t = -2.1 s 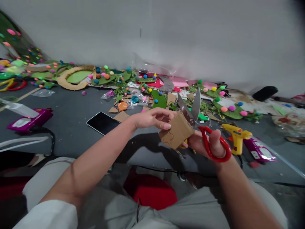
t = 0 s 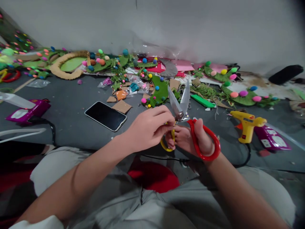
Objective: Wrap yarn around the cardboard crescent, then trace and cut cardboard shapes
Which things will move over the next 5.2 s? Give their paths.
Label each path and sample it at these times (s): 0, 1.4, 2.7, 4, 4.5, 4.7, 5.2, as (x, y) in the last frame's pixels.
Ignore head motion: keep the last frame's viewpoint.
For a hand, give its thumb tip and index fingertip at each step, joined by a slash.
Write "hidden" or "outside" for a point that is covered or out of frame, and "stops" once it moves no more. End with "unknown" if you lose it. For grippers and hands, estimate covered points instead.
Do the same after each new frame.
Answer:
scissors with red and yellow handles: (183, 121) (180, 128) (192, 121) hidden (193, 112) (190, 113) (179, 128)
cardboard piece with traced outline: hidden (136, 124) (136, 124) (152, 131) (158, 115) (152, 101) (147, 92)
left hand: (170, 125)/(172, 129) (173, 129)/(173, 130) (166, 152)/(157, 155) (147, 140)/(146, 124) (153, 116)/(152, 113) (149, 108)/(145, 106) (142, 100)/(140, 97)
right hand: (201, 115)/(166, 137) (181, 136)/(169, 143) (219, 115)/(174, 139) unknown

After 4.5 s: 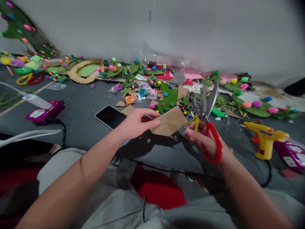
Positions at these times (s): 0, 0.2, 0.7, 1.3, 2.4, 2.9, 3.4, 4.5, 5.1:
scissors with red and yellow handles: (206, 121) (202, 121) (189, 136) stops
cardboard piece with traced outline: (169, 122) (164, 107) (159, 98) stops
left hand: (163, 122)/(162, 119) (159, 113)/(155, 111) (154, 106)/(151, 102) (155, 106)/(152, 101) (154, 106)/(153, 102) (154, 106)/(153, 102) (156, 108)/(154, 102) (157, 111)/(154, 102) (156, 111)/(153, 103)
right hand: (187, 130)/(189, 129) (190, 128)/(193, 133) (181, 141)/(193, 148) (180, 145)/(194, 151) (180, 146)/(193, 152) (180, 145)/(192, 153) (179, 145)/(191, 153) (179, 142)/(194, 150) (178, 143)/(192, 150)

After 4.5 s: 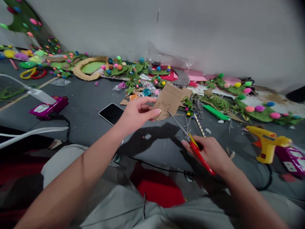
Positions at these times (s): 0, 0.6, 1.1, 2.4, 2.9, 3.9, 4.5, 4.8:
cardboard piece with traced outline: (169, 101) (168, 101) (163, 95) (170, 104) (173, 105) (174, 104) stops
left hand: (163, 111)/(160, 102) (162, 111)/(159, 103) (155, 103)/(153, 96) (161, 106)/(157, 101) (166, 109)/(160, 105) (167, 107)/(163, 105) stops

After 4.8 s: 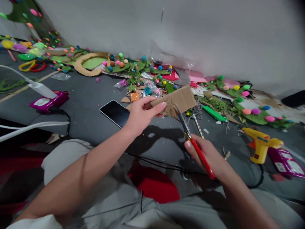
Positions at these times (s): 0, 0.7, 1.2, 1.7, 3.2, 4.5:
scissors with red and yellow handles: (190, 138) (190, 138) (216, 131) (224, 130) (215, 127) (215, 127)
cardboard piece with traced outline: (175, 102) (174, 102) (161, 112) (166, 138) (162, 138) (162, 138)
small green yarn star with pompoms: hidden hidden hidden (164, 110) (171, 126) (172, 137)
green yarn crescent with pompoms: (170, 88) (170, 88) (170, 88) (170, 88) (176, 100) (175, 106)
left hand: (168, 104)/(165, 102) (166, 103)/(162, 100) (155, 113)/(155, 108) (162, 134)/(160, 134) (173, 120)/(175, 118) (167, 147)/(166, 143)
right hand: (182, 142)/(191, 151) (183, 143)/(192, 151) (206, 134)/(215, 136) (221, 132)/(225, 132) (175, 123)/(175, 120) (177, 137)/(173, 136)

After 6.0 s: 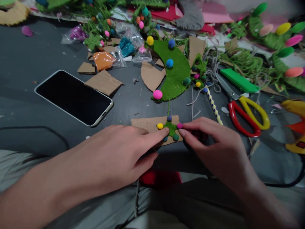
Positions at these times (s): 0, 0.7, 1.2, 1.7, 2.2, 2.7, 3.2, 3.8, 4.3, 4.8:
yellow patterned pencil: (214, 108) (214, 108) (214, 108) (214, 108) (214, 108) (214, 108) (214, 108) (214, 108) (219, 118) outside
right hand: (182, 131)/(179, 129) (182, 136)/(178, 131) (181, 132)/(178, 128) (182, 132)/(178, 129) (182, 133)/(178, 130) (181, 132)/(177, 129) (186, 146)/(173, 131) (183, 144)/(172, 131) (213, 114)/(223, 108) outside/(256, 109)

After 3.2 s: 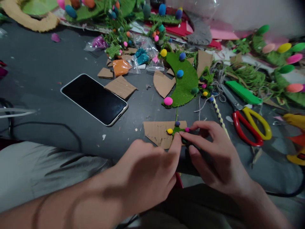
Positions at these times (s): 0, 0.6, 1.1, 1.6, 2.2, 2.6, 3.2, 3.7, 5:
yellow patterned pencil: (220, 116) (220, 116) (224, 126) outside (259, 98) (266, 114) (260, 108) (257, 99) (258, 106)
left hand: (171, 164)/(178, 134) (168, 159)/(175, 130) (175, 156)/(176, 130) (175, 150)/(175, 131) (174, 148)/(175, 131) (173, 148)/(175, 132) (173, 149)/(172, 133) (176, 150)/(172, 132) (175, 152)/(173, 132)
right hand: (194, 149)/(182, 135) (191, 147)/(181, 135) (219, 122)/(229, 117) (303, 133)/(259, 120) (197, 108)/(198, 118) (186, 122)/(191, 127) (186, 122)/(192, 128) (187, 122)/(191, 128) (190, 120)/(195, 126)

